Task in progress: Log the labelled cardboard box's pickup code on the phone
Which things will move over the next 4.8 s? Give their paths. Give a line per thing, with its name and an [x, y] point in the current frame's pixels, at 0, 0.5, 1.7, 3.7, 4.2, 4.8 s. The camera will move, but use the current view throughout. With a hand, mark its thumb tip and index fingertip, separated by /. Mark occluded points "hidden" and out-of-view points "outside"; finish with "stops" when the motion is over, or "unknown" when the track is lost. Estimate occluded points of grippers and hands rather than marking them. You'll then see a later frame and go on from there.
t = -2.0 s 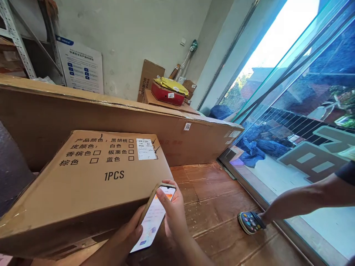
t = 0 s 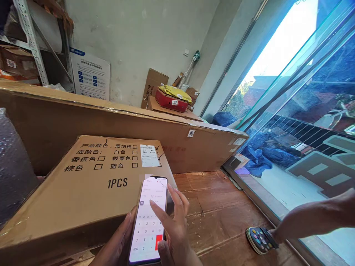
smartphone: [149, 219] [149, 218] [149, 219] [153, 168] [153, 169] [151, 172]
left hand: [133, 210]/[149, 199] [133, 209]/[148, 201] [139, 216]/[145, 199] unknown
right hand: [159, 244]/[151, 203] [166, 219]/[170, 190] [151, 249]/[154, 201] [172, 159]/[157, 155] [172, 159]/[157, 155] [170, 165]/[158, 157]

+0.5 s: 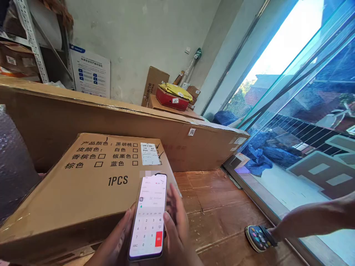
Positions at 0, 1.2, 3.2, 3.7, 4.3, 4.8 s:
smartphone: [149, 216] [150, 217] [153, 166] [154, 166] [152, 170] [158, 184]
left hand: [133, 206]/[148, 198] [139, 214]/[146, 197] unknown
right hand: [166, 216]/[171, 188] [151, 246]/[155, 198] [173, 157]/[157, 153] [172, 157]/[158, 153] [171, 163]/[158, 155] [166, 188]/[162, 169]

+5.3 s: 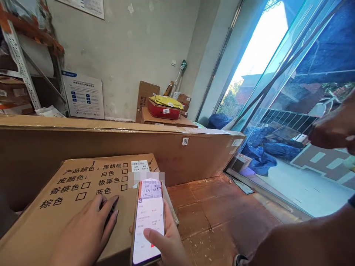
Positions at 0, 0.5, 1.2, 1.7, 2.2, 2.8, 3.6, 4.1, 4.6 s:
smartphone: [149, 221] [167, 211] [164, 214] [163, 214] [158, 217] [159, 219] [159, 222] stops
left hand: [114, 208]/[114, 199] [133, 204]/[134, 187] [141, 214]/[139, 197] [144, 261]/[149, 198] [143, 255]/[149, 200] [147, 255]/[153, 203] [149, 258]/[160, 219] [143, 261]/[148, 205] [143, 256]/[149, 204]
right hand: [147, 230]/[151, 198] [174, 212]/[170, 194] [175, 215]/[169, 195] [167, 226]/[168, 196] [160, 235]/[165, 197] [161, 224]/[165, 199] unknown

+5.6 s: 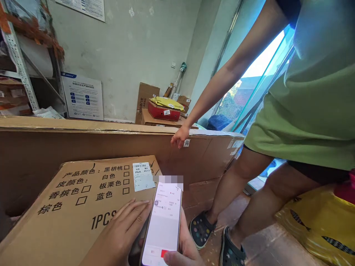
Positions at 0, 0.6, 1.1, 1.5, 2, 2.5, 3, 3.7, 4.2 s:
smartphone: [163, 224] [164, 226] [162, 227] [164, 227] [165, 225] [164, 226] [154, 237] [144, 251] [143, 253]
left hand: [141, 243]/[152, 204] [131, 206]/[131, 195] [135, 209]/[135, 201] [135, 210]/[137, 197] [137, 211]/[139, 206] [137, 211]/[140, 206] [135, 201]/[138, 193] [135, 197]/[141, 203] [135, 199]/[140, 205]
right hand: [170, 258]/[169, 202] [171, 258]/[169, 202] [166, 262]/[167, 201] [170, 262]/[168, 202] [171, 255]/[166, 201] [171, 259]/[167, 201] outside/[158, 205] [154, 246]/[149, 215] [152, 237]/[150, 216]

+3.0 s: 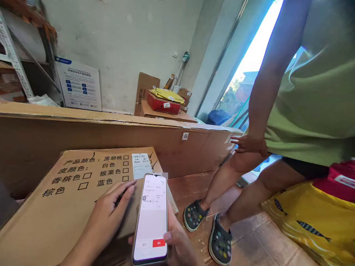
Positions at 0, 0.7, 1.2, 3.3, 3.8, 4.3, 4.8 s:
smartphone: [151, 219] [142, 230] [141, 231] [142, 228] [139, 221] [136, 214] [133, 208]
left hand: [134, 188]/[137, 181] [134, 184]/[139, 189] [134, 186]/[139, 192] [129, 187]/[140, 190] [67, 188]/[49, 173] [100, 216]/[84, 196] [100, 221]/[99, 195]
right hand: [162, 242]/[155, 192] [151, 225]/[147, 200] [149, 218]/[148, 201] [157, 252]/[144, 206] unknown

